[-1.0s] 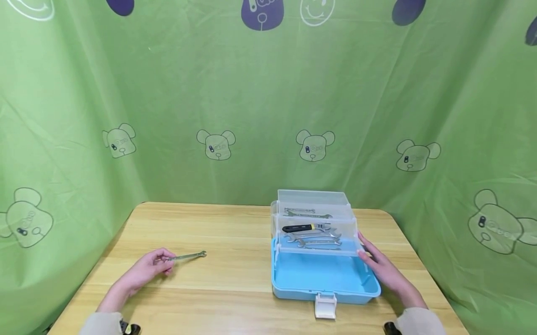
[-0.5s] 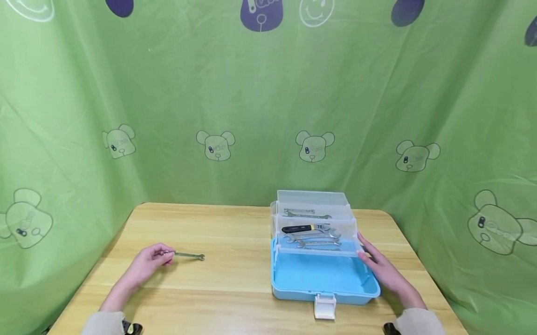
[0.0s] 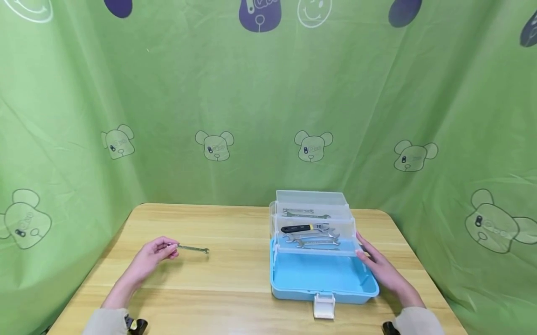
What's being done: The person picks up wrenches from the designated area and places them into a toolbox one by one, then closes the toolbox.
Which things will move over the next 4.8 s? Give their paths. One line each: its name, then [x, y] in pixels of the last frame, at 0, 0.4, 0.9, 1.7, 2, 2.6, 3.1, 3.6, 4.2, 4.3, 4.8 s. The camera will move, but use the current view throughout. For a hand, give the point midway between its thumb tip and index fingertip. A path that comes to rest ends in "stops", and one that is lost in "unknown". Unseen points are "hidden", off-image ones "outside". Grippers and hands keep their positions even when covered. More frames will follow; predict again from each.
small silver wrench: [188, 248] [197, 235] [213, 224] [270, 209] [285, 206] [299, 205] [307, 209] [310, 210] stops
left hand: [192, 244] [199, 234] [215, 224] [273, 208] [286, 204] [307, 203] [314, 206] [315, 209] stops

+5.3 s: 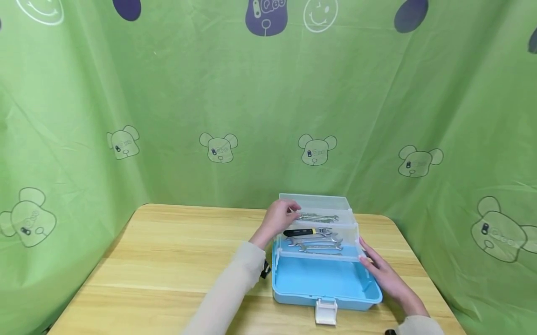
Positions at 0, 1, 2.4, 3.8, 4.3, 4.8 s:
left hand: [312, 211] [283, 227] [288, 224] [287, 216] [287, 213] [287, 204]

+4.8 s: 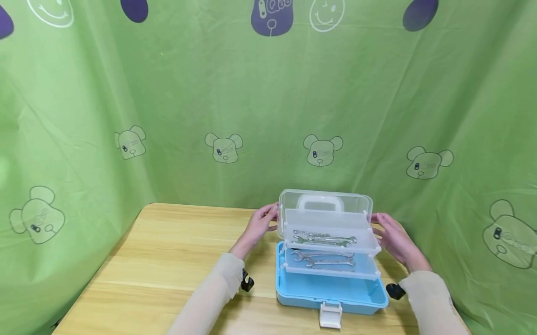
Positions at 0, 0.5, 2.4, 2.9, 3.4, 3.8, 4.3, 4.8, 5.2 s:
blue toolbox with clear lid: [329, 263] [329, 264] [332, 268] [333, 270] [333, 272] [332, 273] [326, 262] [321, 251] [319, 247]
left hand: [291, 205] [293, 204] [296, 233] [296, 251] [295, 264] [297, 263] [295, 250] [293, 239] [292, 236]
right hand: [384, 217] [384, 211] [399, 248] [398, 260] [398, 263] [396, 264] [386, 251] [379, 241] [375, 237]

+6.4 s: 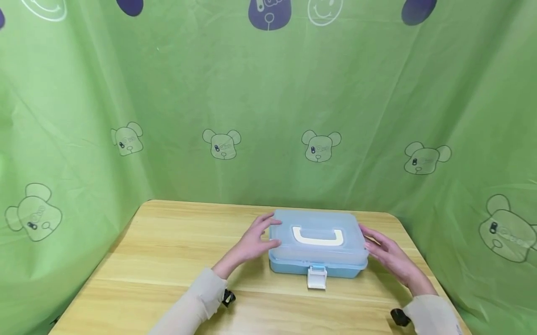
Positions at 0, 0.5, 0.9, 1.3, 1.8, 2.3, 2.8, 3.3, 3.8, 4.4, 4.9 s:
right hand: [374, 233] [374, 234] [374, 234] [374, 237] [342, 275] [338, 280] [336, 280] [337, 273] [336, 269] [338, 263] [334, 250]

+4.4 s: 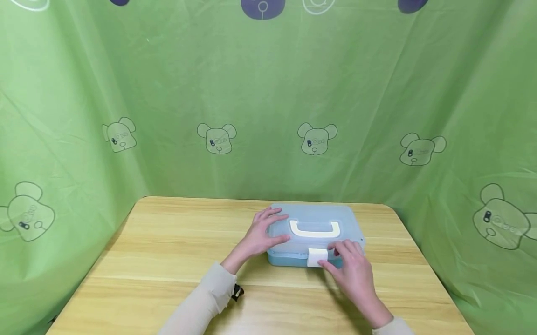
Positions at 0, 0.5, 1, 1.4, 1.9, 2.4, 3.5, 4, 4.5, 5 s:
right hand: [335, 255] [331, 243] [333, 240] [333, 240] [333, 240] [333, 242] stops

